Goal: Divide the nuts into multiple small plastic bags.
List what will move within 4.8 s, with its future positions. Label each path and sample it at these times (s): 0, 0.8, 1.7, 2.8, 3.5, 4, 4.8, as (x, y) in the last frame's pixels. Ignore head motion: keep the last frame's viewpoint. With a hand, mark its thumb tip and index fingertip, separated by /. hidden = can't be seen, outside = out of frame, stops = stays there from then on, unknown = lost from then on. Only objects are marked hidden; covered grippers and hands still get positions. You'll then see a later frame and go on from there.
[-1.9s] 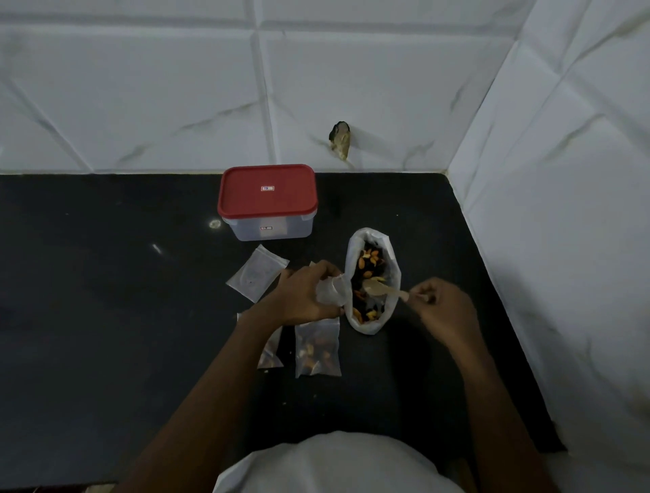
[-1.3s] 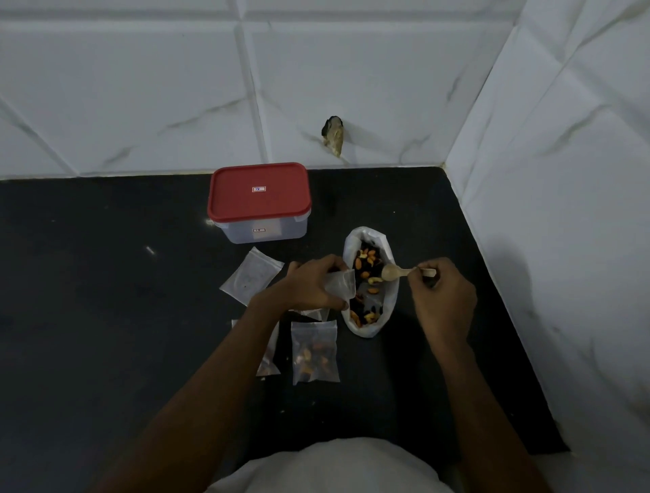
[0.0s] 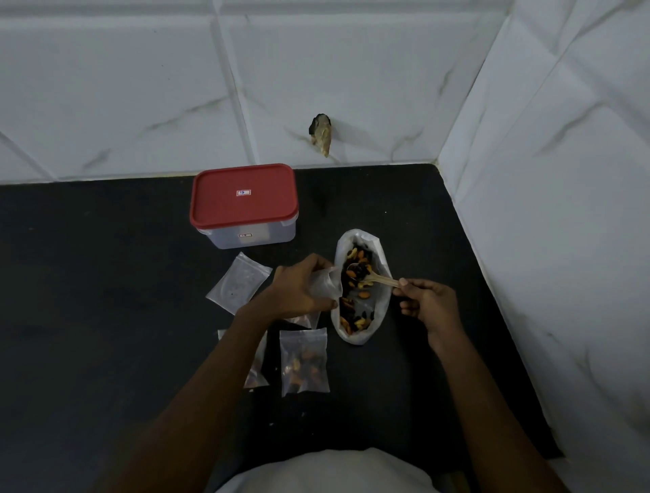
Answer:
small wooden spoon: (384, 281) (374, 284) (370, 290) (390, 283) (377, 294) (378, 297) (359, 299)
small clear zip bag: (325, 285) (333, 281) (331, 289) (330, 306) (334, 308) (332, 307) (333, 292)
left hand: (338, 304)/(333, 268) (351, 299)/(342, 262) (343, 300)/(338, 270) (336, 321)/(338, 287) (339, 326)/(343, 288) (340, 324)/(340, 285) (345, 307)/(340, 279)
right hand: (400, 284)/(397, 283) (389, 279)/(387, 280) (389, 299)/(388, 285) (404, 272)/(401, 277) (389, 291)/(386, 293) (397, 302)/(394, 301) (370, 299)/(361, 291)

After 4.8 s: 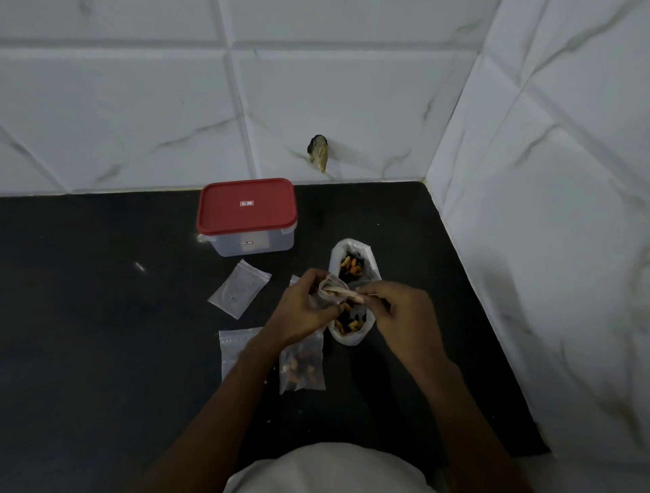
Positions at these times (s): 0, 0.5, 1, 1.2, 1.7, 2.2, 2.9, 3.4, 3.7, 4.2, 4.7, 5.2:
small wooden spoon: (352, 295) (349, 284) (360, 269) (371, 275) (360, 294) (367, 297) (377, 301) stops
small clear zip bag: (329, 293) (323, 287) (319, 282) (318, 283) (313, 283) (320, 288) (309, 306) (314, 312) (307, 311) (309, 311) (310, 312) (292, 324)
left hand: (340, 306)/(335, 281) (336, 297)/(331, 274) (331, 292)/(323, 270) (330, 293)/(320, 269) (330, 288)/(316, 264) (337, 308)/(314, 262) (306, 287)/(312, 290) (308, 291)/(312, 294) (302, 292)/(306, 294) (309, 289)/(311, 295) (308, 297)/(306, 302) (270, 309)/(278, 312)
right hand: (363, 297)/(354, 289) (368, 297)/(358, 283) (382, 279)/(378, 270) (392, 285)/(392, 280) (360, 290)/(364, 290) (338, 281)/(334, 283) (324, 283)/(321, 287) (323, 291)/(319, 295) (316, 291)/(315, 297) (324, 293)/(320, 297) (322, 293)/(317, 297) (301, 307)/(299, 310)

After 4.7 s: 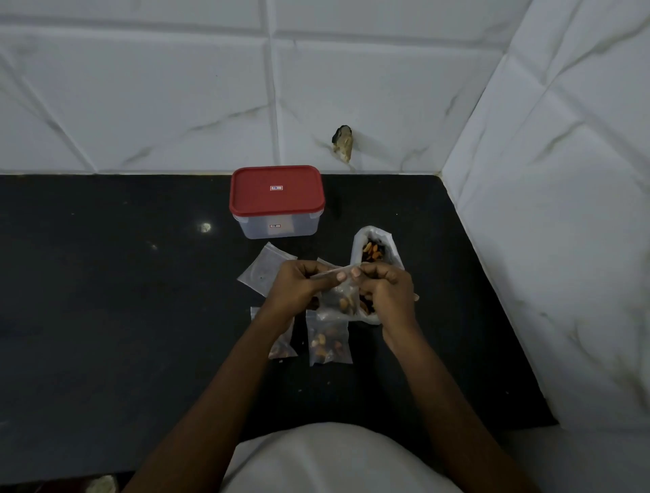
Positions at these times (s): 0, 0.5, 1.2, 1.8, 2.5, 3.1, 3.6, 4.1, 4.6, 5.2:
small clear zip bag: (338, 292) (317, 305) (261, 328) (231, 342) (224, 335) (234, 335) stops
small clear zip bag: (265, 268) (265, 268) (265, 268) (265, 268) (265, 268) (265, 268) (272, 264) (273, 266) (291, 279) (293, 257)
small clear zip bag with nuts: hidden (330, 279) (330, 279) (330, 279) (330, 279) (322, 284) (310, 285) (322, 283) (323, 282) (327, 278)
left hand: (343, 275)/(340, 280) (307, 285)/(312, 289) (255, 301)/(257, 304) (232, 317)/(232, 319) (225, 317)/(208, 316) (253, 286)/(238, 288) (277, 283)/(265, 276) (264, 281)/(248, 264) (273, 280)/(268, 280) (278, 253)/(272, 243)
right hand: (355, 272)/(350, 276) (334, 285)/(334, 287) (285, 303)/(281, 306) (249, 313)/(251, 314) (253, 305)/(259, 301) (320, 275)/(326, 258) (310, 265)/(306, 266) (326, 265)/(322, 253) (331, 267)/(324, 262) (312, 250)/(308, 249)

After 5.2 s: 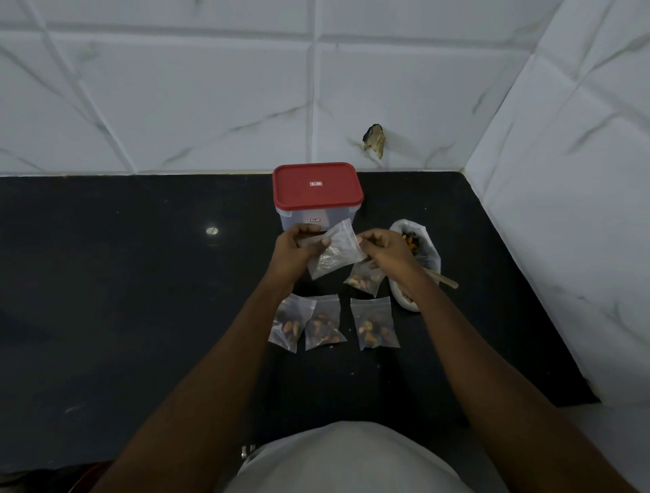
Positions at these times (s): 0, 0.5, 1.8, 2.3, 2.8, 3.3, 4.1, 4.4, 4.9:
small wooden spoon: (433, 274) (433, 274) hidden hidden (425, 269) (453, 259) (427, 276) (428, 276) (450, 252)
small clear zip bag: (334, 249) (347, 251) (383, 278) (390, 271) (373, 272) (378, 286) (385, 292) (383, 292) (389, 262)
left hand: (328, 243)/(322, 234) (334, 249)/(328, 236) (401, 300)/(391, 262) (417, 290)/(406, 253) (398, 284)/(380, 250) (396, 293)/(391, 267) (405, 299)/(397, 277) (401, 298)/(393, 275) (408, 265)/(399, 250)
right hand: (359, 240)/(355, 239) (369, 252)/(374, 243) (399, 282)/(397, 280) (408, 270)/(400, 267) (437, 271)/(438, 268) (464, 249)/(465, 254) (443, 265)/(436, 271) (448, 271)/(441, 274) (467, 244)/(465, 252)

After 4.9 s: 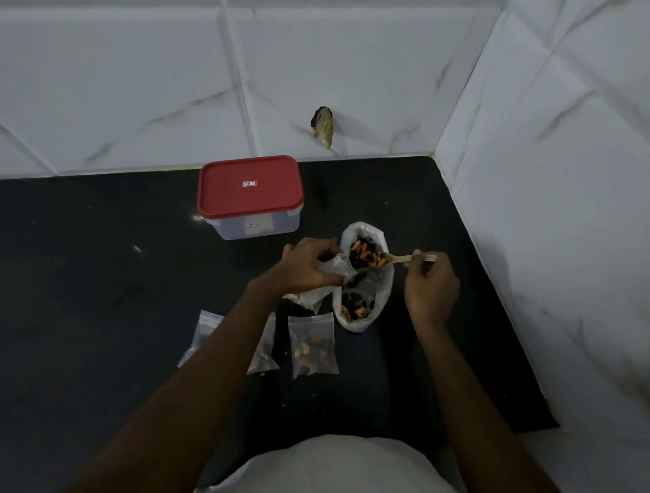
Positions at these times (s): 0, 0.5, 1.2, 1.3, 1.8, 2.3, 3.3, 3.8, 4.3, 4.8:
small wooden spoon: (402, 259) (387, 256) (399, 264) (399, 265) (415, 268) (416, 264) (392, 276) (397, 283) (403, 272) (373, 269)
small clear zip bag: (336, 270) (345, 272) (339, 276) (341, 275) (342, 277) (344, 280) (342, 284) (335, 282) (346, 279) (345, 276)
left hand: (348, 280)/(344, 258) (355, 281)/(351, 260) (349, 282)/(347, 261) (351, 283)/(348, 262) (353, 286)/(349, 261) (354, 291)/(348, 266) (355, 298)/(349, 274) (347, 293)/(341, 268) (355, 295)/(352, 265) (357, 289)/(354, 262)
right hand: (420, 251)/(418, 259) (401, 251)/(399, 256) (421, 261)/(413, 266) (422, 263)/(415, 269) (434, 263)/(431, 269) (432, 257)/(432, 262) (405, 270)/(401, 276) (413, 282)/(407, 282) (422, 271)/(415, 270) (387, 276)/(378, 266)

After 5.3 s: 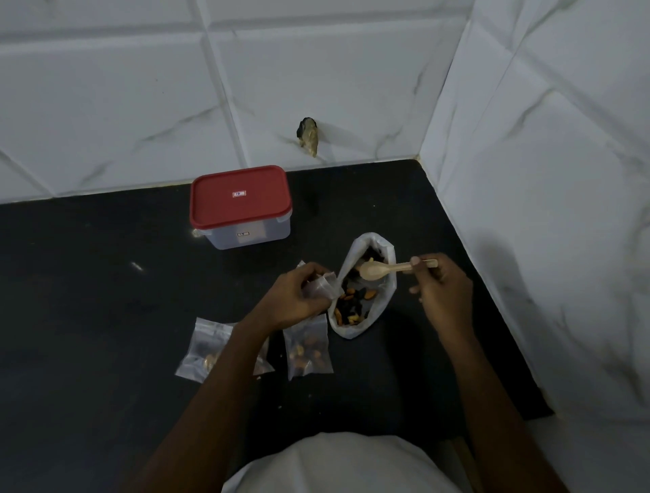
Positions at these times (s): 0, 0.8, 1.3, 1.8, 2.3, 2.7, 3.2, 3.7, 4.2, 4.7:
small wooden spoon: (396, 267) (382, 286) (375, 293) (386, 281) (349, 288) (377, 269) (374, 294) (381, 297) (387, 300) (387, 300)
small clear zip bag: (321, 288) (325, 309) (325, 310) (324, 300) (321, 294) (316, 289) (308, 280) (311, 278) (308, 290) (278, 293)
left hand: (328, 300)/(332, 274) (328, 322)/(333, 298) (329, 324)/(333, 297) (331, 315)/(329, 288) (328, 306)/(329, 282) (323, 298)/(321, 276) (318, 284)/(313, 266) (329, 294)/(306, 250) (297, 272)/(304, 273) (269, 273)/(275, 271)
right hand: (414, 259)/(410, 262) (398, 274)/(394, 283) (391, 285)/(384, 289) (407, 276)/(399, 280) (363, 290)/(351, 283) (396, 274)/(396, 268) (389, 300)/(393, 304) (328, 275)/(325, 271) (323, 260)/(319, 266) (291, 264)/(291, 271)

